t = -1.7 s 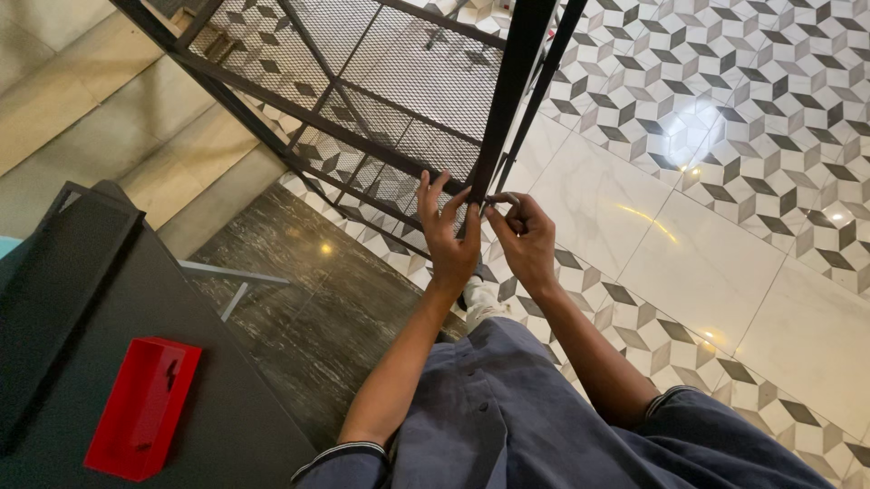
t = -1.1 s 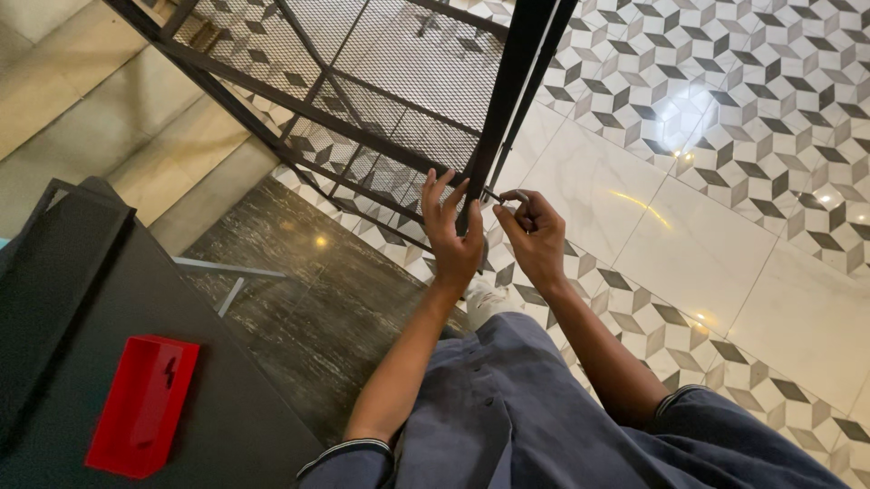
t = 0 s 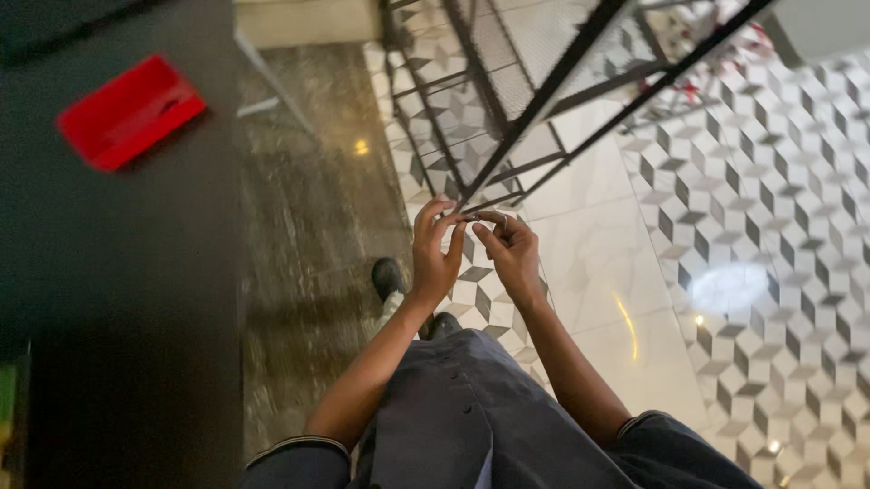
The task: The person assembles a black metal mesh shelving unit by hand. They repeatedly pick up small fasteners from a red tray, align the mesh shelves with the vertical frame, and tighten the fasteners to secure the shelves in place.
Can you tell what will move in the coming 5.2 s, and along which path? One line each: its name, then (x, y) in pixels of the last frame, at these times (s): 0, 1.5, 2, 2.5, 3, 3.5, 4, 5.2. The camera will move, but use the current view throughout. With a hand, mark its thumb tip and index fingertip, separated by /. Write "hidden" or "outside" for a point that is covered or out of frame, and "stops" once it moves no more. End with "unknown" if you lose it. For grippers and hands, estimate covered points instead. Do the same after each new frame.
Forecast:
silver hex key: (503, 224) (224, 181) (191, 118) (198, 98) (209, 94) (235, 132) (312, 158) (521, 159)
small black screw: (469, 217) (189, 200) (167, 132) (181, 110) hidden hidden hidden hidden
left hand: (463, 224)/(461, 218) (185, 203)/(178, 199) (161, 137)/(153, 134) (179, 118)/(175, 117) (169, 125)/(157, 117) (196, 147)/(187, 136) (279, 171)/(270, 160) (480, 145)/(482, 121)
right hand: (477, 226)/(478, 219) (207, 194)/(221, 196) (182, 129)/(196, 128) (189, 104)/(198, 101) (199, 102)/(206, 105) (224, 140)/(232, 137) (303, 158)/(310, 163) (519, 161)/(504, 174)

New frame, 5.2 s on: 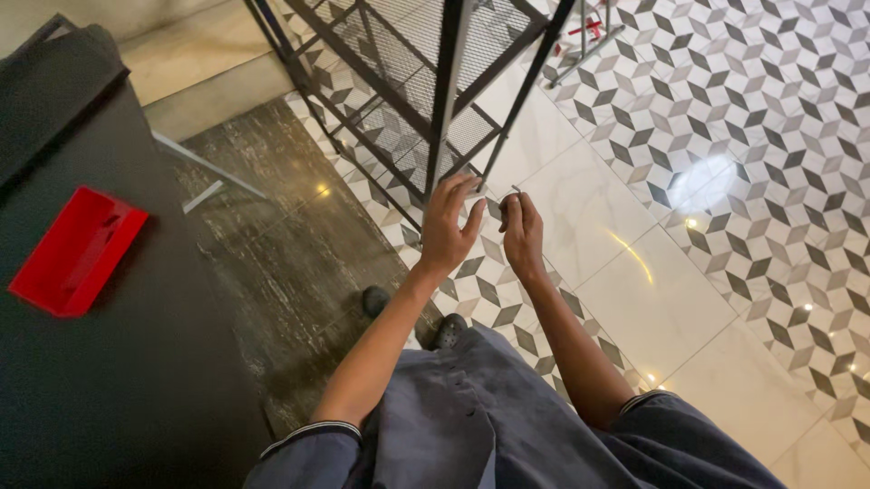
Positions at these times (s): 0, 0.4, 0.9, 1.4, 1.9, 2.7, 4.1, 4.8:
silver hex key: (515, 192) (517, 153) (510, 114) (546, 81) (565, 68) (555, 68) (545, 72) (558, 64)
left hand: (482, 201)/(477, 179) (486, 133)/(481, 111) (479, 91)/(475, 80) (463, 59)/(489, 52) (476, 56)/(504, 50) (492, 55)/(514, 53) (496, 56)/(524, 54) (494, 59)/(513, 52)
right hand: (515, 195)/(503, 210) (516, 158)/(505, 174) (512, 120)/(495, 132) (547, 88)/(532, 93) (570, 75)/(555, 87) (563, 75)/(554, 72) (552, 79)/(542, 79) (566, 67)/(561, 67)

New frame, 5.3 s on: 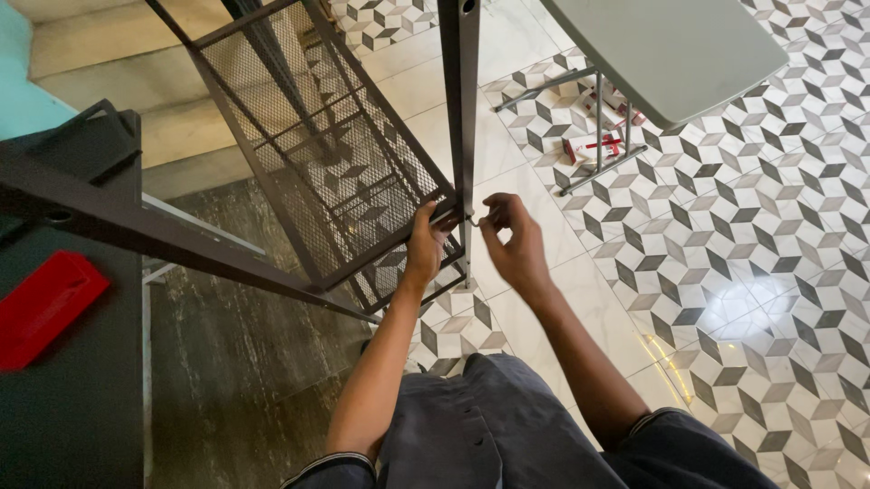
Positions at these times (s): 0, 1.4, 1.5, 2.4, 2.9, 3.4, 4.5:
right hand: (484, 222)/(489, 205) (489, 213)/(495, 196) (482, 216)/(497, 192) (501, 215)/(503, 206) (476, 221)/(476, 206) (474, 235)/(494, 223) (483, 232)/(497, 226)

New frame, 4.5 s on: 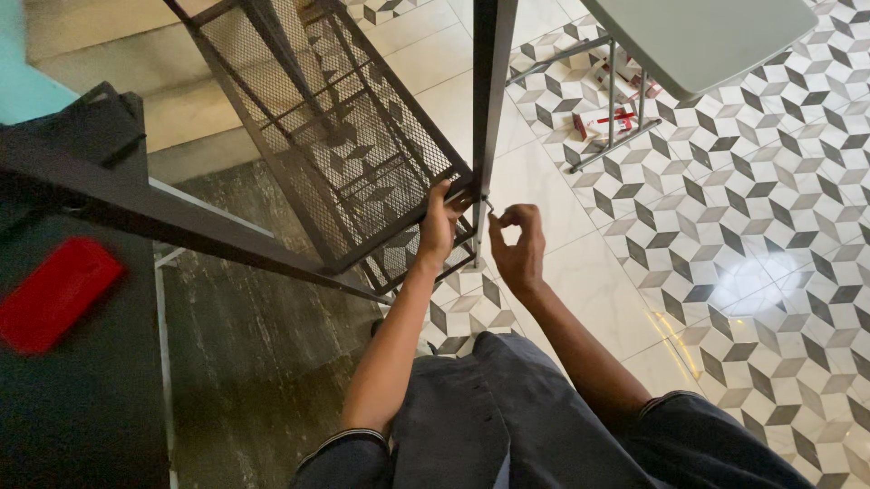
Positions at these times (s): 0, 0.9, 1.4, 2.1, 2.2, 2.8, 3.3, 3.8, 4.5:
left hand: (443, 183)/(459, 181) (442, 186)/(462, 182) (444, 185)/(463, 184) (446, 184)/(463, 179) (444, 183)/(460, 179) (451, 207)/(450, 188) (439, 196)/(452, 195) (441, 199)/(459, 201) (440, 204)/(458, 203)
right hand: (491, 217)/(507, 210) (478, 219)/(472, 209) (481, 225)/(496, 213) (507, 213)/(504, 207) (503, 215)/(502, 207) (482, 216)/(495, 206) stops

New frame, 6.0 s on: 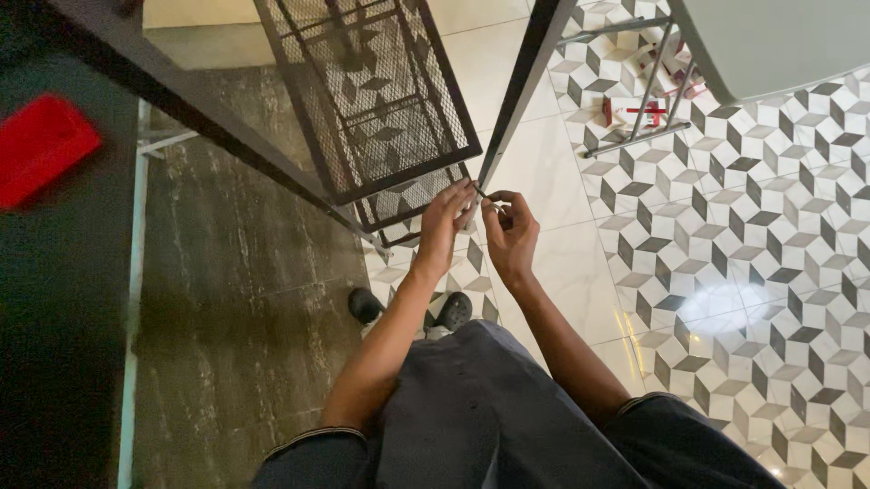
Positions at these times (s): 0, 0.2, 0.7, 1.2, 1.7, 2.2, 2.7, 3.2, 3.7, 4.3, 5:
silver hex key: (503, 208) (486, 218) (410, 274) (291, 299) (183, 304) (143, 238) (108, 146) (90, 115) (96, 111) (142, 94) (242, 87)
small black screw: (480, 193) (463, 207) (382, 268) (257, 303) (153, 314) (107, 249) (74, 156) (43, 111) (46, 106) (26, 92) (26, 92)
left hand: (459, 192)/(466, 180) (454, 207)/(462, 196) (380, 268)/(388, 264) (260, 303)/(268, 296) (168, 315)/(174, 311) (119, 256)/(129, 255) (91, 171)/(95, 177) (58, 125)/(55, 129) (63, 120)/(58, 118) (113, 102)/(99, 90) (214, 99)/(197, 77)
right hand: (489, 201)/(492, 202) (472, 215)/(476, 215) (393, 270)/(398, 270) (274, 303)/(285, 295) (162, 311)/(180, 303) (123, 246)/(140, 240) (90, 152)/(102, 150) (83, 117)/(83, 115) (90, 112)/(91, 111) (131, 93)/(138, 98) (239, 88)/(239, 94)

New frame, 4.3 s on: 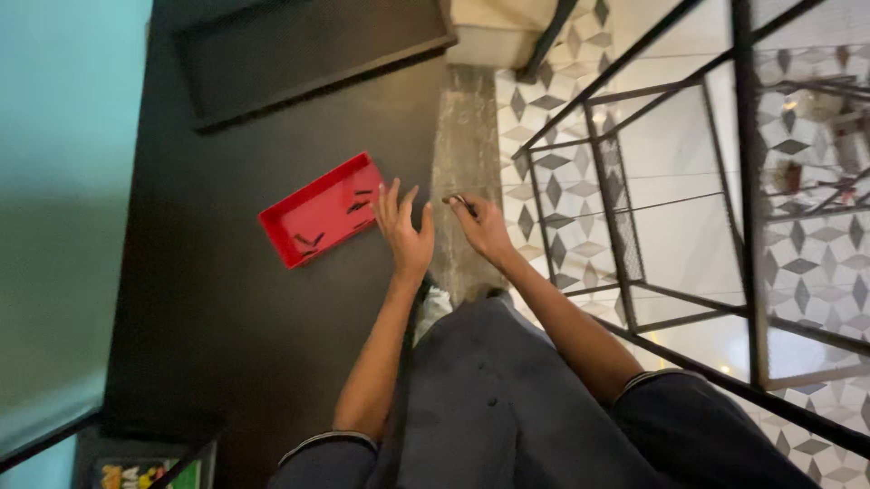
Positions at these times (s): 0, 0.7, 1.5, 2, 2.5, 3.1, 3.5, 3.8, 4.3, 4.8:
silver hex key: (461, 201) (570, 209) (562, 323) hidden hidden hidden hidden hidden hidden hidden
black metal mesh shelving unit: (707, 204) (707, 204) (707, 204) (707, 204) (687, 150) (683, 120) (693, 127) (696, 125) (705, 150) (715, 180)
left hand: (429, 206)/(416, 189) (542, 223)/(530, 196) (527, 330)/(511, 301) (597, 365)/(591, 332) (657, 347)/(638, 304) (659, 327)/(652, 321) (733, 348)/(713, 337) (755, 350)/(742, 329) (661, 274)/(650, 245) (594, 194)/(588, 164)
right hand: (454, 203)/(451, 200) (572, 214)/(558, 212) (563, 326)/(557, 318) (655, 364)/(657, 367) (736, 348)/(742, 338) (744, 348)/(738, 338) (848, 375)/(819, 359) outside (828, 347)/(847, 347) (735, 329)/(739, 339)

